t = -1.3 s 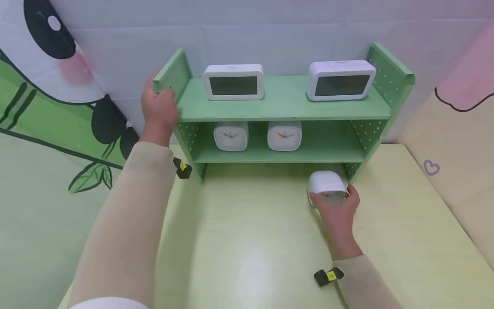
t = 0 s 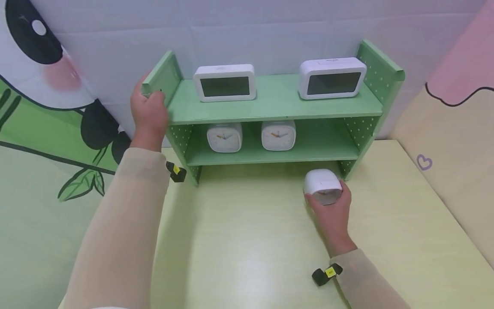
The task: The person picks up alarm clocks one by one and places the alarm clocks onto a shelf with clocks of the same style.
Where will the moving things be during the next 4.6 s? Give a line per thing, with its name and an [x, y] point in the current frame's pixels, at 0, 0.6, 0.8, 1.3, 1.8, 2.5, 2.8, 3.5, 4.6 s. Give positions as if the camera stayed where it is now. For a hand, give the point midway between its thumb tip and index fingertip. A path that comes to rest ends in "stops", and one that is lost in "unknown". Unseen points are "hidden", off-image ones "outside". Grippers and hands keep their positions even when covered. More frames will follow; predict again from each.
white rounded analog alarm clock: [323, 187] [326, 186] [330, 183] [336, 168] [336, 150] [331, 136] [328, 135] stops
right hand: [316, 187] [319, 187] [323, 183] [330, 170] [331, 148] [325, 130] [322, 128] [318, 127] [322, 132]

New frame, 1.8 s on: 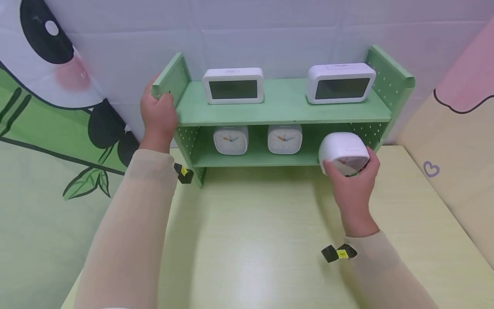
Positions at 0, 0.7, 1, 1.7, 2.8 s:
white rounded analog alarm clock: [343, 154] [338, 140] [335, 139] stops
right hand: [338, 153] [332, 134] [329, 133] [324, 131] [329, 136]

